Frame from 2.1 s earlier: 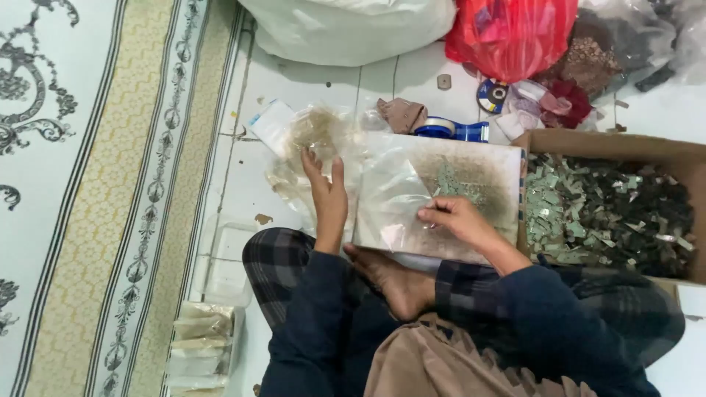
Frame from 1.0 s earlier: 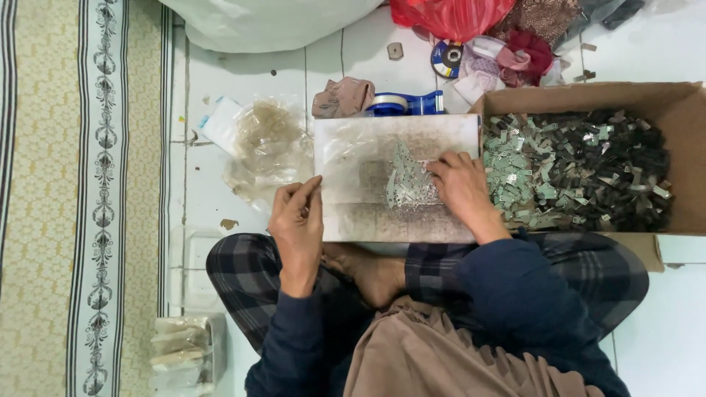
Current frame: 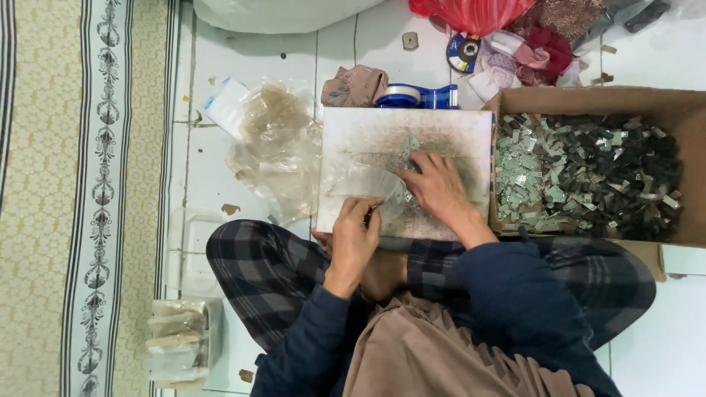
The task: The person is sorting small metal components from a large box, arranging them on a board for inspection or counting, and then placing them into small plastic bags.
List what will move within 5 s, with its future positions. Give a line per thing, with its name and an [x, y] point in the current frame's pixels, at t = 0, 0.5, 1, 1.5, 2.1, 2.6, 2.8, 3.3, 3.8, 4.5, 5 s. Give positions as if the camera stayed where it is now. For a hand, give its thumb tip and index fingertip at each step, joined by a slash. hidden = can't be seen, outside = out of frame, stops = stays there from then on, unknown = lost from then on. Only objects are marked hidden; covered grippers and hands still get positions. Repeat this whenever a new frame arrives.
small clear plastic bag: [364, 185] [367, 187] [362, 185] [280, 180] [361, 199] [361, 200] [359, 200] [349, 198] [291, 196] [386, 195] [387, 192]
left hand: [376, 209]/[381, 198] [379, 204]/[381, 194] [373, 200]/[375, 190] [254, 205]/[251, 191] [373, 209]/[376, 196] [365, 213]/[367, 194] [365, 213]/[367, 195] [362, 211]/[365, 193] [263, 204]/[262, 183] [367, 197]/[371, 175] [375, 187]/[381, 165]
right hand: [407, 183]/[401, 176] [440, 169]/[435, 165] [406, 179]/[400, 173] [415, 198]/[413, 188] [418, 213]/[419, 203] [409, 210]/[414, 202] [406, 196]/[408, 191] [376, 208]/[374, 204] [428, 152]/[433, 143] [416, 164]/[423, 160] [400, 184]/[401, 174]

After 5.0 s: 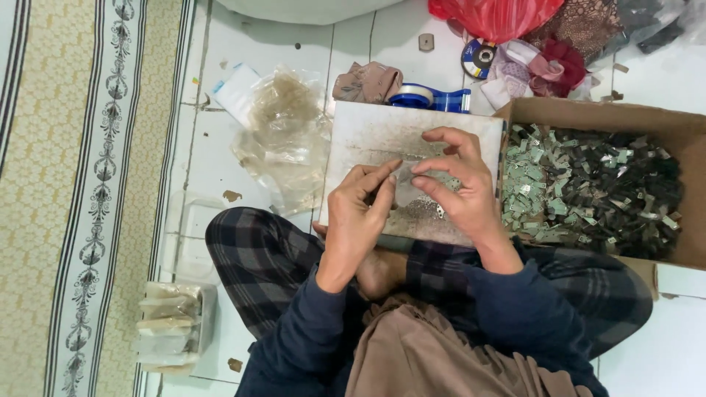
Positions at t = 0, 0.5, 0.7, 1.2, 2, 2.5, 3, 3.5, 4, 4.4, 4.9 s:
small clear plastic bag: [397, 185] [328, 170] [371, 176] [365, 188] [359, 187] [360, 186] [359, 182] [333, 160] [381, 187] [380, 189] [377, 193]
left hand: [386, 179]/[393, 158] [290, 168]/[292, 142] [347, 173]/[354, 150] [409, 200]/[416, 183] [405, 193]/[410, 177] [405, 193]/[410, 176] [398, 191]/[401, 175] [306, 165]/[302, 141] [377, 186]/[379, 167] [375, 190]/[380, 169] [376, 194]/[380, 173]
right hand: [411, 178]/[413, 169] [450, 172]/[440, 162] [447, 180]/[438, 166] [442, 185]/[449, 178] [432, 211]/[416, 198] [415, 198]/[412, 193] [408, 189]/[403, 175] [443, 169]/[453, 154] [447, 182]/[447, 176] [451, 203]/[450, 191] [467, 192]/[471, 179]

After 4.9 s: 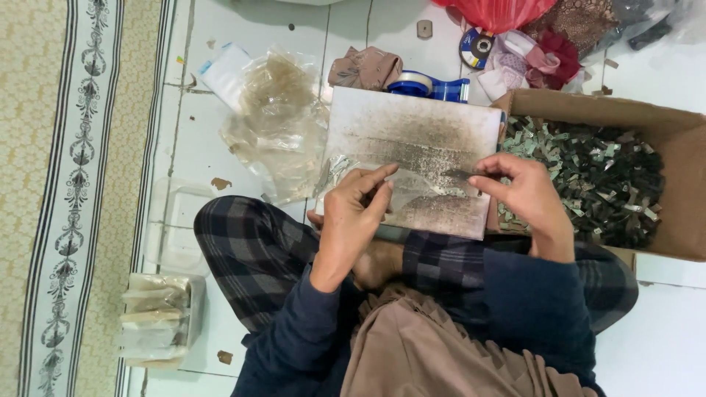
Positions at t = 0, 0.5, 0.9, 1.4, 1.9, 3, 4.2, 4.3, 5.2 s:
small clear plastic bag: [386, 184] [360, 180] [357, 177] [368, 176] [367, 180] [370, 187] [388, 196] stops
left hand: [385, 185]/[389, 164] [381, 185]/[385, 164] [335, 170]/[338, 151] [346, 166]/[349, 145] [343, 171]/[347, 150] [349, 175]/[354, 155] [371, 186]/[377, 163] stops
right hand: [472, 184]/[476, 172] [403, 191]/[396, 182] [436, 166]/[434, 157] [422, 194]/[426, 190] [387, 227]/[388, 216] [428, 170]/[425, 161] [452, 202]/[459, 190] [452, 202]/[461, 192] [461, 202]/[475, 191]

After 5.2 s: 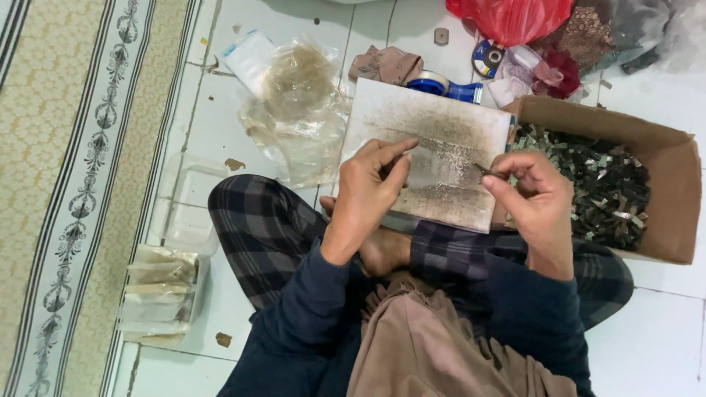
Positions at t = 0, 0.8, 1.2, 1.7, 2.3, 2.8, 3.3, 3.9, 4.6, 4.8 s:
small clear plastic bag: [424, 168] [407, 152] [390, 136] [400, 89] [435, 47] [445, 86] [456, 98] [412, 136] [413, 176] [413, 177]
bunch of small metal pieces: hidden hidden [373, 165] [395, 123] [409, 97] [405, 141] [414, 147] [408, 109] [414, 123] [416, 124]
left hand: [405, 157]/[413, 137] [387, 124]/[400, 102] [403, 80]/[416, 65] [350, 118]/[352, 110] [386, 133]/[378, 118] [407, 144]/[399, 154] [414, 158]/[405, 160] [356, 134]/[355, 118] [429, 177]/[438, 148] [427, 188]/[442, 159]
right hand: [487, 180]/[500, 169] [437, 150]/[434, 115] [405, 142]/[409, 143] [399, 88]/[416, 89] [421, 60]/[433, 57] [451, 63]/[455, 62] [458, 69]/[461, 70] [422, 154]/[417, 144] [420, 221]/[413, 204] [413, 237]/[399, 221]

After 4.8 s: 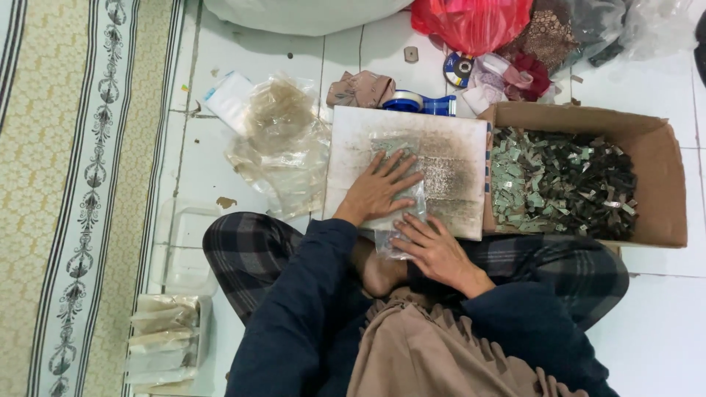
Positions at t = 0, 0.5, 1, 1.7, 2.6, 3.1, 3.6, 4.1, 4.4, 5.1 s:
small clear plastic bag: [398, 196] [398, 179] [394, 169] [394, 166] [397, 167] [397, 164] [397, 158] [397, 154] stops
left hand: [414, 205]/[424, 174] [396, 212]/[404, 200] [389, 205]/[385, 180] [396, 203]/[391, 201] [380, 173]/[383, 164] [389, 189]/[389, 179] [380, 170]/[384, 170] [387, 171]/[388, 164] [380, 161]/[389, 154] [377, 163]/[388, 157]
right hand: [405, 256]/[389, 241] [416, 225]/[408, 217] [397, 169]/[404, 162] [399, 196]/[402, 178] [409, 177]/[410, 171] [403, 192]/[407, 177] [411, 172]/[412, 169] [412, 171]/[414, 167] [414, 159]/[418, 155] [452, 94]/[452, 89]

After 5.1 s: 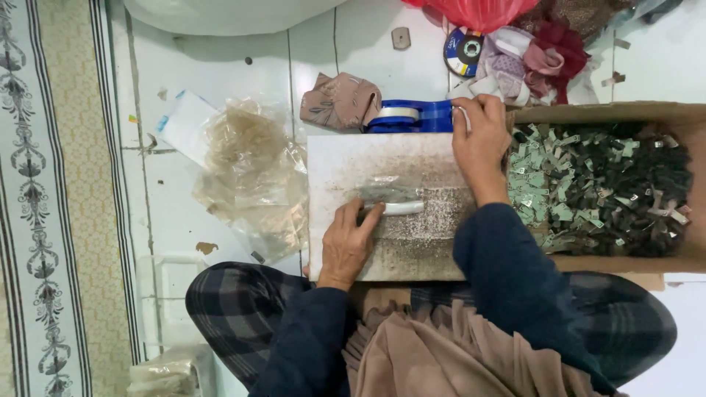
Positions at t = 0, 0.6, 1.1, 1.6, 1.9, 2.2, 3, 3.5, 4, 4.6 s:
small clear plastic bag: [392, 196] [390, 199] [389, 198] [388, 198] [388, 198] [387, 199] [368, 207] [372, 208] [381, 195] [203, 289]
bunch of small metal pieces: [389, 194] [388, 196] [387, 194] [386, 195] [386, 196] [385, 197] [367, 205] [372, 205] [381, 194] [203, 289]
left hand: [369, 216]/[382, 206] [367, 218]/[379, 209] [368, 218]/[378, 208] [366, 217]/[377, 209] [365, 217]/[377, 209] [367, 217]/[377, 209] [366, 223]/[372, 217] [365, 223]/[370, 221] [359, 216]/[353, 195] [190, 288]/[164, 275]
right hand: [457, 110]/[457, 105] [444, 118]/[449, 116] [458, 109]/[452, 104] [471, 107]/[472, 92] [472, 104]/[471, 96] [477, 107]/[475, 92] [393, 209]/[376, 195] [395, 199]/[361, 166] [391, 208]/[407, 183] [208, 287]/[213, 264]

